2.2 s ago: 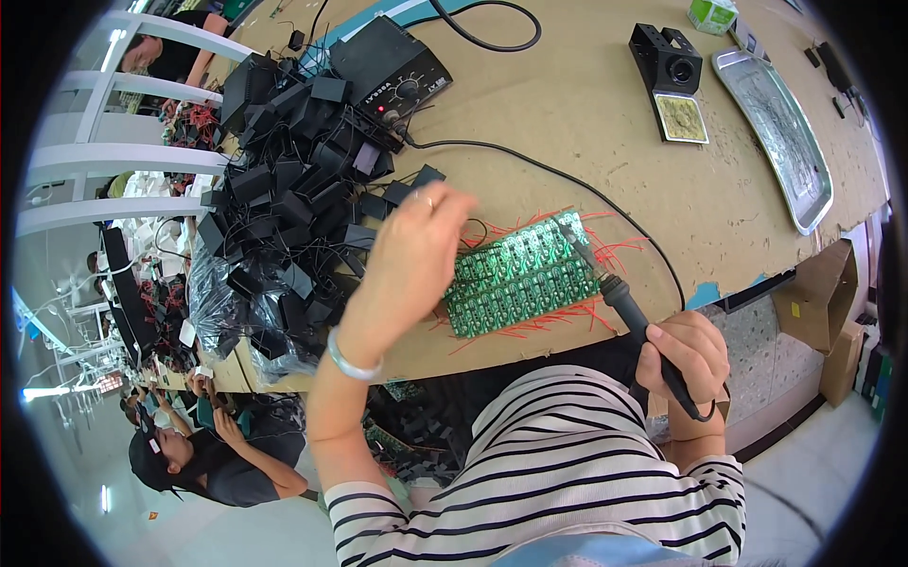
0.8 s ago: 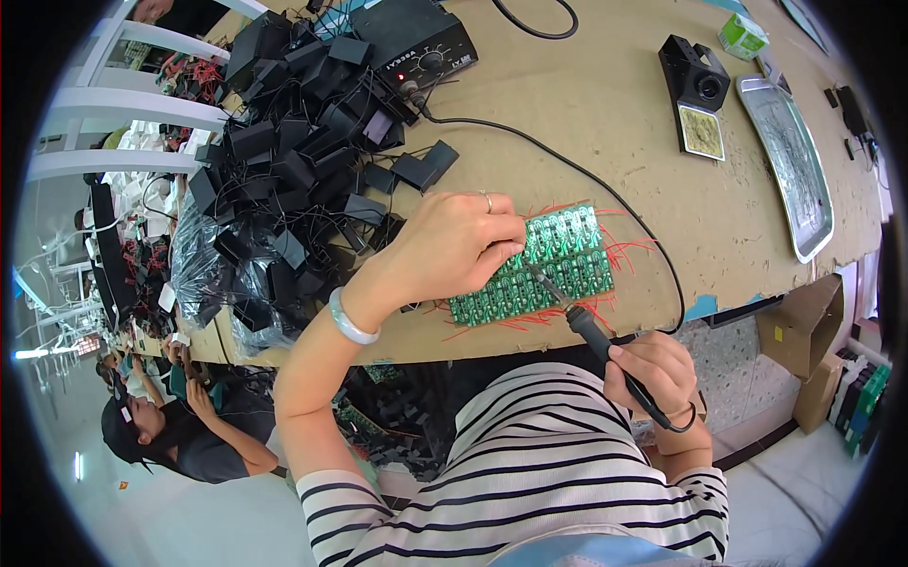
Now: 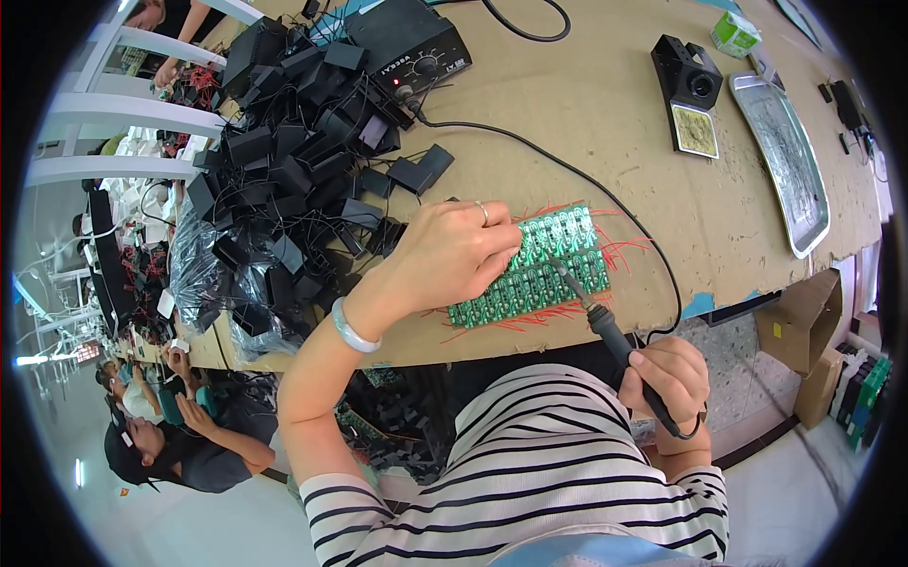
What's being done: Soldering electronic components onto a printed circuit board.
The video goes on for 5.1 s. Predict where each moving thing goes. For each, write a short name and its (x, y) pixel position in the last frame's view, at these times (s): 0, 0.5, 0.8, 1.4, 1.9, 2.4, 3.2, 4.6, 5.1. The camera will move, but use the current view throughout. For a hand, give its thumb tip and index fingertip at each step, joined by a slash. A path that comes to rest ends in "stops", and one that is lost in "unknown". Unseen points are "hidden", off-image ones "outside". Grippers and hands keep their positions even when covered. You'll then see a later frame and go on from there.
black soldering iron: (613, 337) (619, 332) (642, 329) (637, 327) (621, 321) (609, 313) (599, 310) (625, 323) (612, 340)
left hand: (506, 251)/(505, 248) (501, 254)/(502, 246) (427, 223)/(399, 214) (318, 197)/(334, 186) (491, 233)/(514, 220) (491, 214)/(493, 207) (510, 225)/(515, 221) (506, 227)/(515, 214) (503, 256)/(519, 250)
right hand: (626, 361)/(634, 355) (632, 355)/(641, 352) (655, 354)/(664, 349) (651, 350)/(660, 346) (632, 342)/(642, 336) (620, 334)/(630, 328) (610, 326)/(615, 320) (633, 348)/(643, 342) (623, 362)/(631, 357)

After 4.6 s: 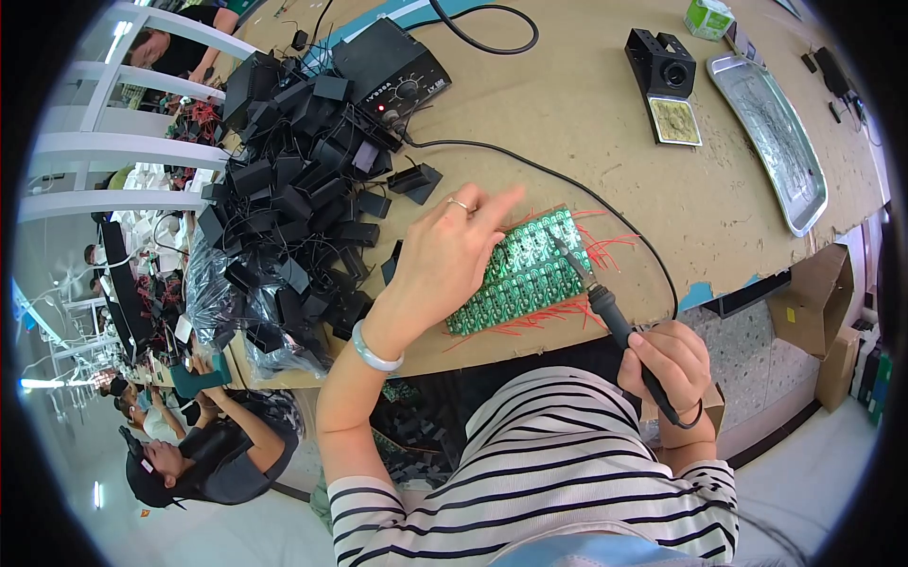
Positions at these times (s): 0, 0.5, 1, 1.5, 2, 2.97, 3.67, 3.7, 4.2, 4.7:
black soldering iron: (616, 319) (605, 337) (593, 334) (591, 340) (624, 328) (618, 319) (595, 306) (595, 306) (590, 306) (619, 309)
left hand: (494, 236)/(501, 223) (493, 265)/(507, 257) (500, 268)/(505, 260) (500, 274)/(506, 263) (496, 270)/(502, 261) (464, 208)/(490, 181) (499, 240)/(503, 234) (499, 241)/(503, 234) (498, 245)/(500, 237) (497, 245)/(497, 239)
right hand: (628, 343)/(634, 336) (619, 358)/(624, 352) (609, 352)/(612, 347) (609, 360)/(611, 355) (637, 351)/(644, 347) (632, 339)/(639, 333) (610, 320)/(615, 318) (610, 320)/(614, 319) (606, 323)/(608, 319) (632, 333)/(638, 324)

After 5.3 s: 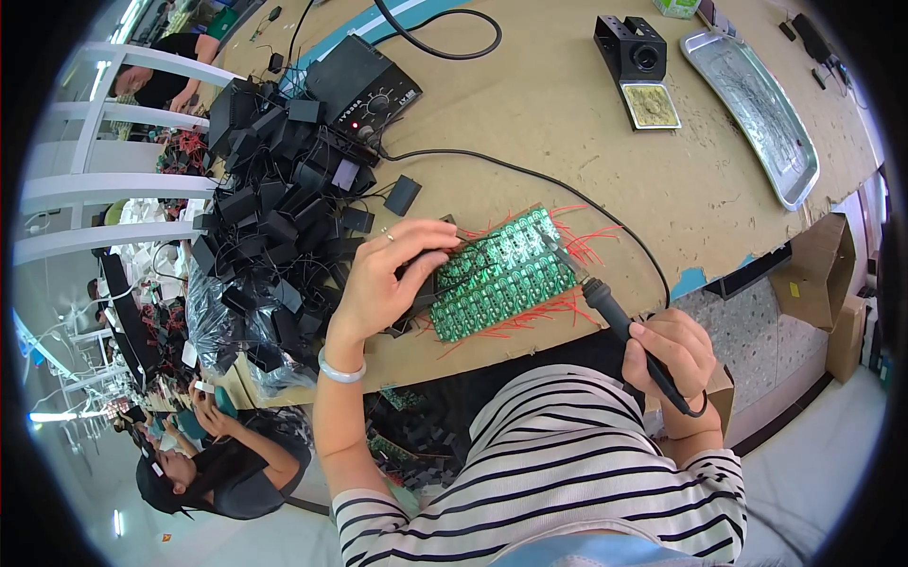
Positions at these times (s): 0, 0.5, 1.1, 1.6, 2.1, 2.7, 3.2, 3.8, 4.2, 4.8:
black soldering iron: (613, 312) (611, 322) (600, 327) (589, 328) (581, 336) (611, 328) (610, 330) (585, 333) (587, 334) (617, 322)
left hand: (441, 258)/(452, 240) (439, 261)/(453, 253) (489, 261)/(494, 254) (492, 262)/(495, 256) stops
right hand: (626, 334)/(634, 326) (624, 345)/(631, 337) (615, 344)/(618, 338) (605, 345)/(606, 341) (593, 356)/(595, 354) (620, 355)/(624, 348) (619, 355)/(622, 348) (601, 352)/(599, 346) (599, 356)/(599, 351) (628, 344)/(629, 339)

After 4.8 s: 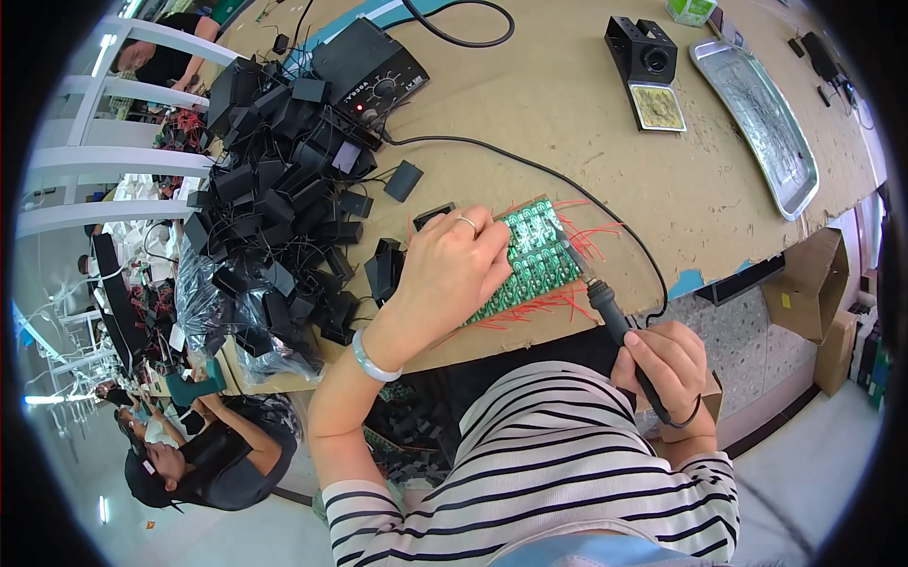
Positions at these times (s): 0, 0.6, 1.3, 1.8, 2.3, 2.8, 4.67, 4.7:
black soldering iron: (616, 318) (626, 317) (622, 315) (617, 306) (606, 306) (591, 291) (614, 299) (615, 299)
black battery holder with wires: (402, 180) (402, 180) (402, 180) (413, 207) stops
left hand: (498, 254)/(496, 247) (469, 216)/(448, 197) (381, 181)/(364, 188) (356, 189)/(369, 176) (495, 222)/(498, 218) (492, 217)/(494, 214) (495, 226)/(495, 216) (495, 227)/(498, 213)
right hand: (625, 340)/(627, 336) (634, 340)/(638, 337) (633, 342)/(639, 336) (627, 332)/(633, 327) (619, 324)/(626, 320) (606, 306)/(611, 302) (629, 323)/(636, 314) (628, 323)/(635, 314)

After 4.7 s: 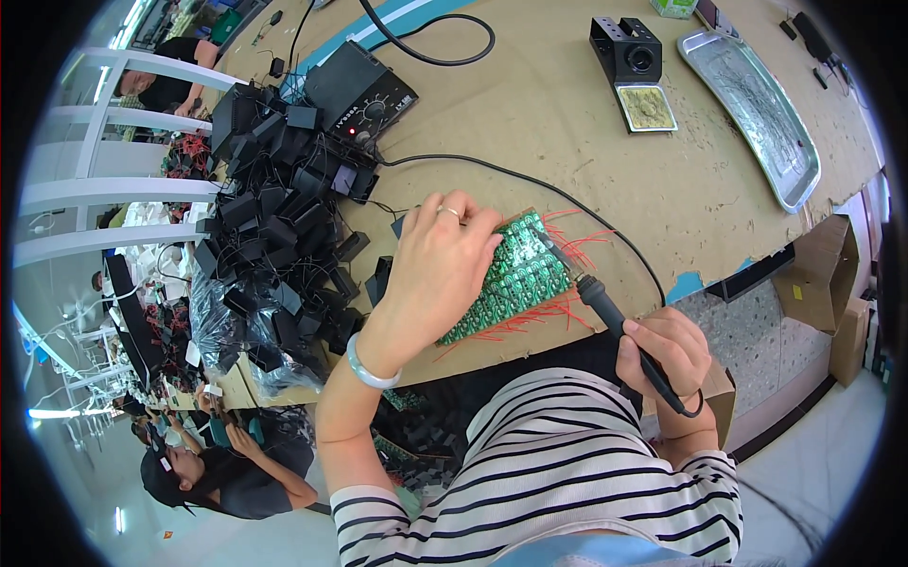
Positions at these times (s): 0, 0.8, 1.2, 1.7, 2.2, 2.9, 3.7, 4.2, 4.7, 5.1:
black soldering iron: (607, 308) (608, 313) (607, 314) (599, 324) (594, 325) (615, 319) (623, 319) (619, 320) (603, 299) (595, 296)
black battery holder with wires: hidden (452, 220) (450, 216) (432, 210) (433, 210) (433, 211) (453, 219) stops
black battery holder with wires: hidden hidden hidden hidden hidden hidden hidden (396, 180) (384, 203) (373, 224)
left hand: (487, 241)/(488, 228) (468, 188)/(483, 175) (450, 175)/(458, 173) (496, 260)/(502, 252) (493, 260)/(502, 250) (496, 260)/(503, 250) (422, 191)/(403, 192) (358, 169)/(375, 169) (496, 227)/(506, 220) (497, 226)/(504, 221)
right hand: (623, 331)/(626, 323) (623, 334)/(629, 327) (622, 334)/(629, 327) (615, 342)/(618, 335) (609, 344)/(612, 338) (629, 338)/(635, 334) (640, 341)/(644, 338) (631, 339)/(637, 335) (617, 312)/(624, 310) (606, 309)/(613, 307)

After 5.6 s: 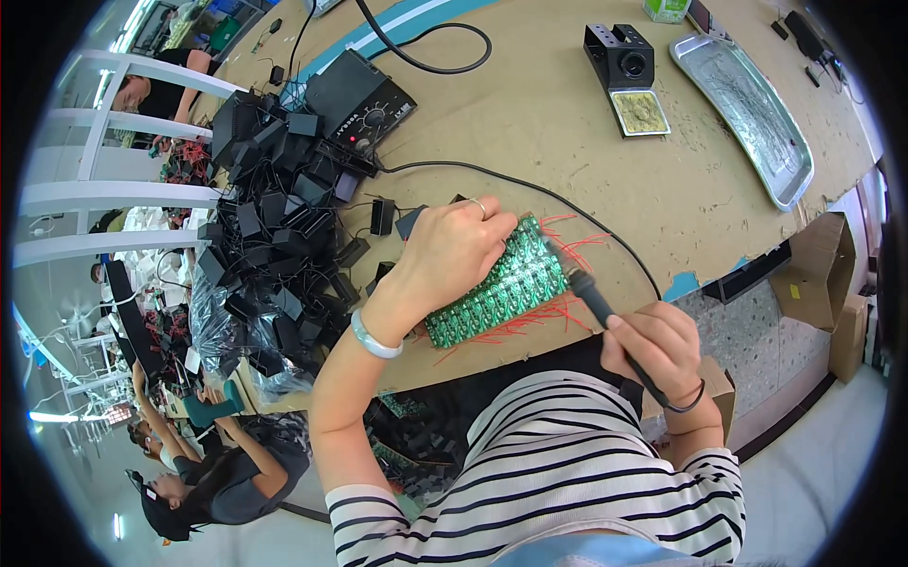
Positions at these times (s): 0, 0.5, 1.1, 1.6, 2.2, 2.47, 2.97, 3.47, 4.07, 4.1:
black soldering iron: (597, 303) (613, 308) (607, 325) (600, 325) (620, 321) (622, 320) (632, 319) (619, 321) (617, 316) (617, 314)
black battery holder with wires: (382, 217) (382, 217) (382, 217) (382, 217) (382, 217) (382, 217) (382, 217) (382, 217) (393, 270) (394, 273)
left hand: (499, 239)/(502, 230) (501, 240)/(501, 229) (506, 241)/(509, 235) (511, 242)/(512, 238) (512, 242)/(511, 237) (511, 242)/(512, 238) (445, 215)/(430, 220) (359, 213)/(342, 241) (372, 228)/(377, 212) (381, 225)/(387, 208)
right hand: (614, 327)/(614, 321) (630, 328)/(633, 323) (619, 341)/(623, 334) (614, 340)/(616, 335) (633, 338)/(641, 334) (636, 337)/(644, 334) (647, 338)/(654, 336) (635, 339)/(642, 336) (638, 329)/(645, 329) (636, 328)/(643, 328)

